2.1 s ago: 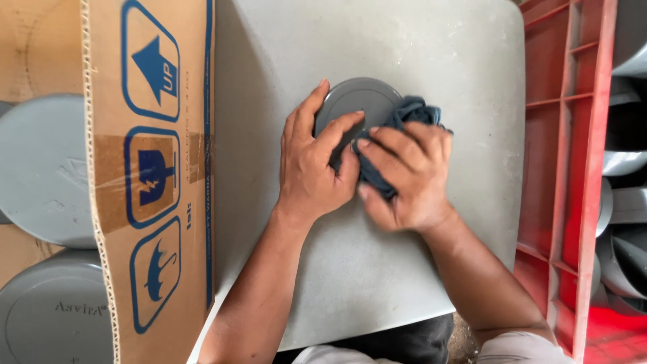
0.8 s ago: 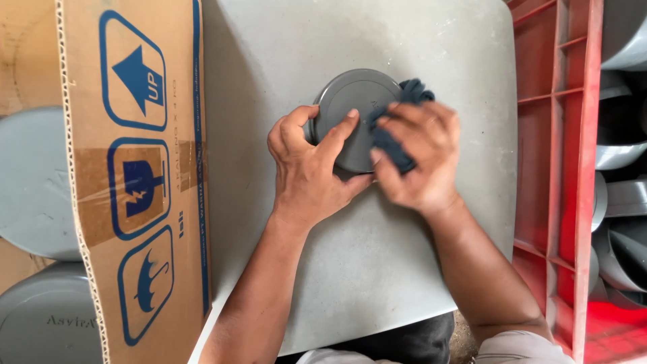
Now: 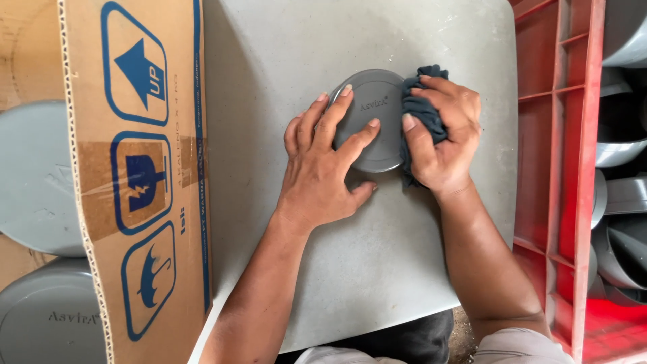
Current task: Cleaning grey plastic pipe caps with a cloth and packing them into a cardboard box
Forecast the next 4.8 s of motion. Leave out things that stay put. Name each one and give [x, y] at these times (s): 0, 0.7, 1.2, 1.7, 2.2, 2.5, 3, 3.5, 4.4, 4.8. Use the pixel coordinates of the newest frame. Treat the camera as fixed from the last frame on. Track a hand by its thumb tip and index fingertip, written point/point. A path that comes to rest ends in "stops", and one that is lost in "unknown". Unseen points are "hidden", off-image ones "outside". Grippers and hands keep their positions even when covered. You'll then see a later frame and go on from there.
grey plastic pipe cap: [374, 120] [365, 133] [370, 129] [366, 132] [367, 130] [358, 128] [360, 129] [362, 131] [362, 131] [355, 124]
dark blue cloth: [423, 117] [410, 121] [417, 120] [414, 119] [413, 123] [392, 136] [392, 136] [401, 126] [410, 120] [393, 132]
left hand: [368, 186]/[377, 129] [370, 188]/[364, 142] [363, 182]/[363, 123] [368, 186]/[357, 126] [365, 191]/[364, 121] [378, 180]/[359, 117] [369, 175]/[361, 115] [365, 185]/[362, 123] [371, 187]/[364, 125] [370, 175]/[354, 120]
right hand: [408, 118]/[414, 95] [392, 131]/[399, 108] [410, 124]/[407, 107] [403, 124]/[401, 106] [401, 131]/[400, 111] [365, 180]/[359, 157] [363, 175]/[360, 151] [375, 158]/[373, 134] [399, 130]/[398, 112] [364, 174]/[360, 150]

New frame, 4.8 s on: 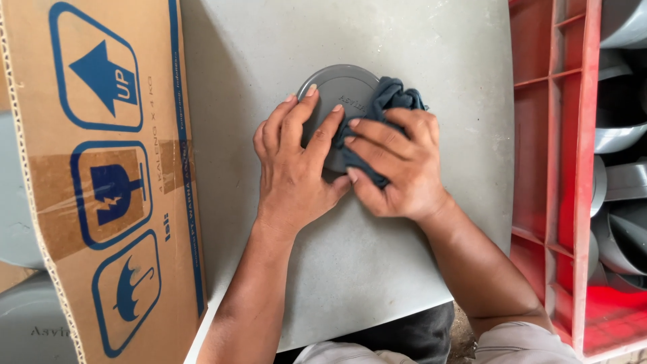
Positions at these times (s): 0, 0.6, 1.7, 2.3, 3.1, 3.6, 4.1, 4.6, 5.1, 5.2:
grey plastic pipe cap: [342, 116] [342, 121] [345, 118] [351, 137] [347, 144] [347, 142] [350, 144] [349, 144] stops
dark blue cloth: [380, 123] [379, 118] [383, 114] [413, 138] [409, 140] [407, 142] [406, 137] [406, 133] [397, 126] [399, 125]
left hand: [360, 169]/[341, 113] [356, 173]/[339, 111] [346, 170]/[345, 108] [379, 183]/[316, 98] [353, 199]/[309, 90] [367, 188]/[334, 118] [366, 178]/[338, 127] [345, 168]/[326, 110] [349, 172]/[330, 125] [352, 169]/[333, 125]
right hand: [352, 168]/[348, 144] [360, 155]/[353, 134] [360, 146]/[357, 123] [432, 160]/[413, 115] [413, 175]/[430, 124] [419, 192]/[407, 133] [427, 170]/[411, 130] [429, 159]/[409, 123] [420, 153]/[401, 118] [422, 157]/[405, 121]

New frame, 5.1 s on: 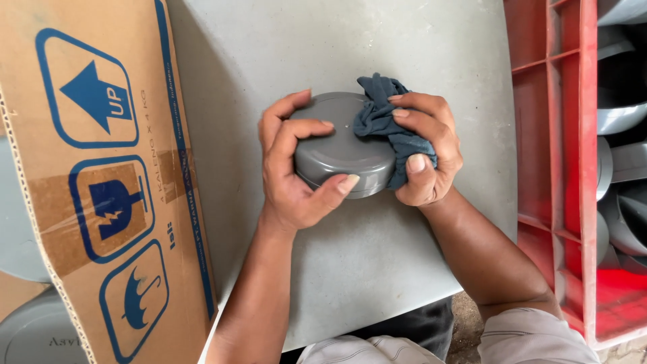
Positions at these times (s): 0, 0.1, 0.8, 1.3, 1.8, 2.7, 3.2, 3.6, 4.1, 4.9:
dark blue cloth: [394, 125] [396, 125] [397, 134] [404, 125] [396, 126] [408, 126] [406, 133] [408, 137] [403, 141] [400, 137]
left hand: [348, 174]/[327, 128] [351, 172]/[330, 128] [381, 176]/[333, 114] [364, 171]/[330, 116] [358, 179]/[350, 143] [385, 184]/[363, 146] [368, 187]/[359, 148] [386, 186]/[387, 151] [384, 172]/[362, 134] [361, 194]/[344, 165]
right hand: [418, 153]/[398, 118] [420, 156]/[402, 120] [403, 178]/[402, 139] [425, 147]/[409, 114] [419, 140]/[401, 108] [432, 145]/[419, 112] [428, 161]/[416, 125] [411, 192]/[404, 150] [404, 191]/[405, 142] [425, 162]/[410, 125]

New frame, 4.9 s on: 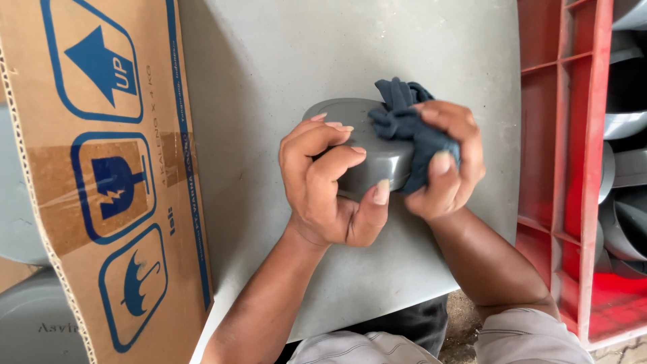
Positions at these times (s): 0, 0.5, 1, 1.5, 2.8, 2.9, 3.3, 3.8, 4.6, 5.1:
grey plastic pipe cap: [359, 145] [364, 143] [358, 144] [372, 146] [361, 131] [367, 132] [356, 122] [359, 103] [349, 112] [362, 112]
dark blue cloth: [414, 129] [420, 136] [410, 131] [420, 124] [418, 125] [420, 128] [414, 127] [397, 116] [400, 110] [418, 123]
left hand: [376, 185]/[358, 156] [391, 176]/[386, 142] [361, 171]/[348, 133] [386, 181]/[363, 134] [403, 169]/[403, 123] [390, 176]/[381, 113] [400, 179]/[400, 149] [362, 146]/[349, 96] [346, 122]/[338, 91] [374, 150]/[331, 85]
right hand: [441, 155]/[425, 117] [436, 171]/[428, 131] [432, 156]/[413, 119] [445, 143]/[421, 109] [431, 170]/[429, 131] [439, 163]/[429, 121] [416, 178]/[408, 136] [393, 149]/[390, 117] [398, 107]/[403, 85] [411, 120]/[430, 62]

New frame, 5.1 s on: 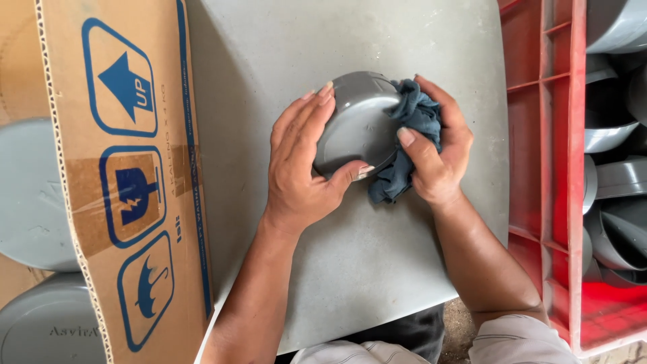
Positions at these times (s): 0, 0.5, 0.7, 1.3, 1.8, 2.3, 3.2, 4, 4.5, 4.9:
grey plastic pipe cap: [359, 125] [362, 131] [368, 114] [344, 107] [354, 109] [359, 112] [366, 121] [368, 127] [362, 127] [367, 128]
dark blue cloth: [410, 135] [411, 152] [403, 144] [394, 131] [383, 140] [374, 143] [375, 159] [379, 160] [387, 148] [383, 158]
left hand: [370, 160]/[330, 101] [364, 190]/[344, 130] [364, 169]/[342, 126] [358, 171]/[339, 127] [337, 161]/[330, 154] [341, 157]/[335, 144] [337, 168]/[350, 129] [352, 167]/[336, 164] [347, 171]/[329, 163] [351, 179]/[338, 162]
right hand: [404, 133]/[421, 81] [399, 172]/[414, 150] [396, 151]/[409, 124] [396, 136]/[400, 110] [354, 169]/[369, 121] [354, 170]/[367, 141] [369, 184]/[367, 158] [369, 187]/[359, 163] [382, 177]/[371, 154] [378, 184]/[372, 151]

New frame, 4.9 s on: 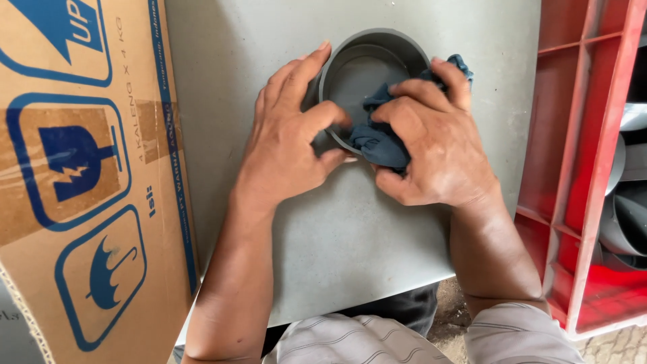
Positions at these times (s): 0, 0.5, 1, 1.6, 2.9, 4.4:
grey plastic pipe cap: [374, 91] [361, 84] [369, 81] [368, 84] [364, 104] [356, 102]
dark blue cloth: [390, 127] [374, 125] [375, 125] [380, 122] [383, 133] [377, 135]
left hand: [352, 150]/[339, 130] [353, 137]/[344, 110] [368, 148]/[354, 94] [362, 149]/[353, 107] [352, 174]/[354, 98] [373, 171]/[361, 85]
right hand: [383, 158]/[378, 118] [364, 154]/[357, 113] [373, 152]/[367, 106] [384, 143]/[368, 109] [404, 157]/[371, 131] [387, 147]/[362, 138]

